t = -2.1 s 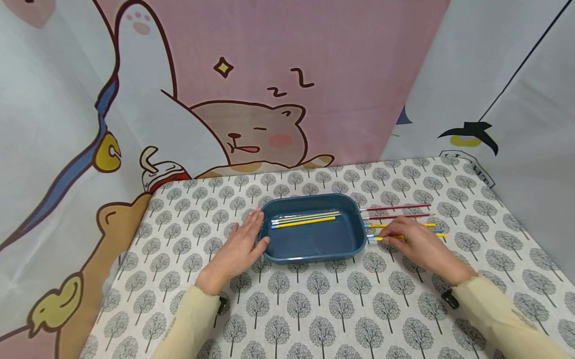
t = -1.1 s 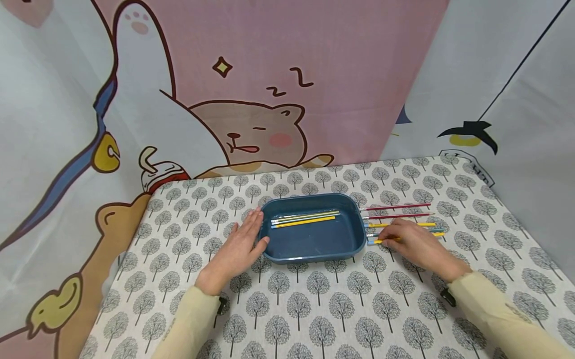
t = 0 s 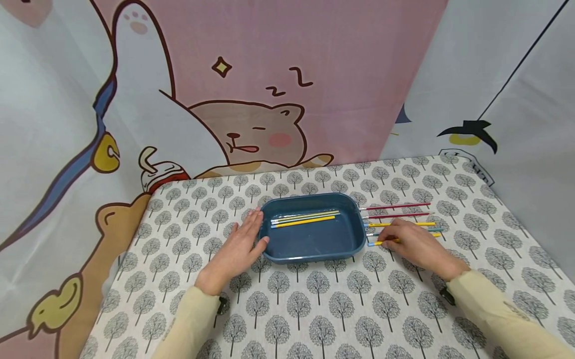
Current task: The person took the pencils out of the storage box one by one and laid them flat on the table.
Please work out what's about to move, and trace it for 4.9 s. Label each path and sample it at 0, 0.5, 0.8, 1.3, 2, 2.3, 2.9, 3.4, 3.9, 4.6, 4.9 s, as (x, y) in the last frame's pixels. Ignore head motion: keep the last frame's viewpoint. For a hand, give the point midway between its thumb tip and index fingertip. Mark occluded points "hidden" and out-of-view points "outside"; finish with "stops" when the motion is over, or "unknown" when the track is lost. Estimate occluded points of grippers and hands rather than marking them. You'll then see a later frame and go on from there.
right hand: (387, 244) (387, 244) (386, 244) (390, 236) (383, 219) (371, 213) (333, 208) (303, 207) (286, 208) (278, 220) (280, 220)

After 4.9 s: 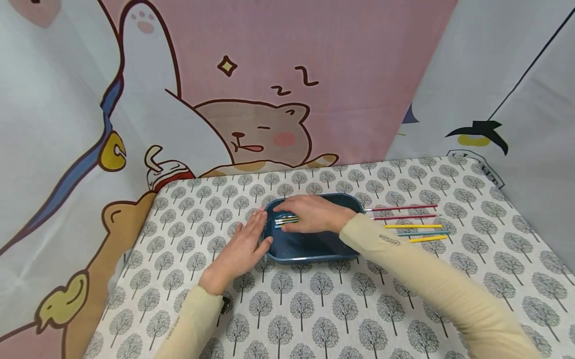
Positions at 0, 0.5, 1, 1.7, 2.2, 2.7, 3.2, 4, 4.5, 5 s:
yellow pencil with blue eraser: (308, 222) (308, 222) (308, 222) (311, 224) (313, 224) (314, 225) (313, 225) (311, 217) (314, 212) (322, 210)
right hand: (284, 220) (286, 228) (289, 232) (292, 235) (294, 234) (295, 233) (293, 232) (291, 222) (290, 216) (298, 213)

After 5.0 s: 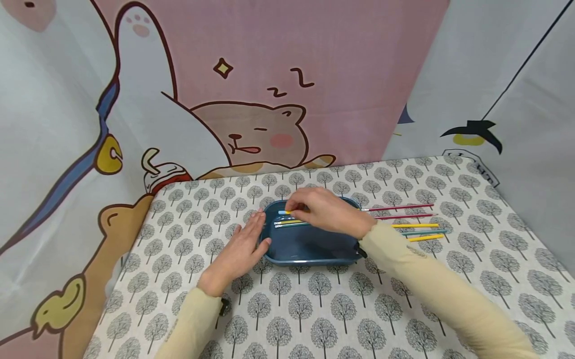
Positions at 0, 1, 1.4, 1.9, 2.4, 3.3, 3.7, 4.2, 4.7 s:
yellow pencil with blue eraser: (319, 210) (362, 212) (381, 217) (402, 225) (417, 236) (420, 248) (417, 249) stops
right hand: (295, 214) (335, 217) (354, 220) (376, 227) (390, 238) (395, 252) (392, 253) stops

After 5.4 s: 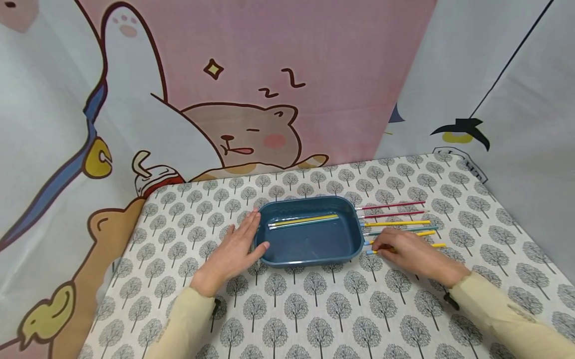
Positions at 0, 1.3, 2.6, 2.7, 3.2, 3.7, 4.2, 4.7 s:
right hand: (382, 253) (383, 255) (375, 226) (373, 224) (354, 216) (328, 215) (304, 213) (283, 215)

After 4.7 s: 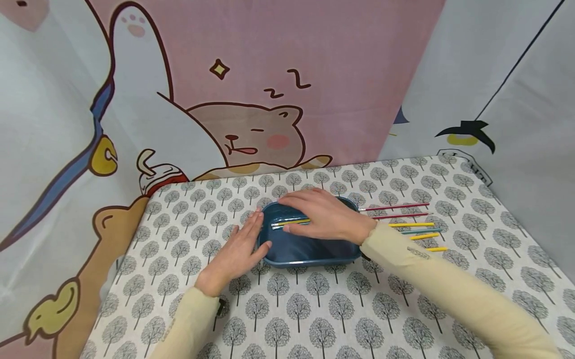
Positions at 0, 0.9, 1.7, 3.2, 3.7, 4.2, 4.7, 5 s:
right hand: (287, 215) (280, 224) (285, 228) (291, 235) (293, 235) (295, 235) (293, 234) (291, 231)

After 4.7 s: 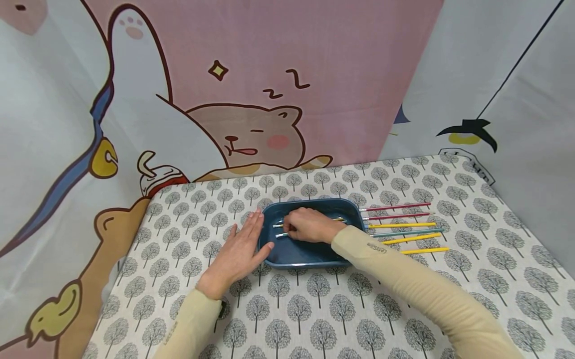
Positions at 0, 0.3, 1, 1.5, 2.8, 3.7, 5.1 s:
teal pencil with white eraser: (309, 227) (308, 226) (309, 220) (312, 214) (331, 212) (358, 214) (401, 229)
right hand: (293, 235) (292, 232) (290, 226) (291, 219) (309, 215) (336, 218) (380, 229)

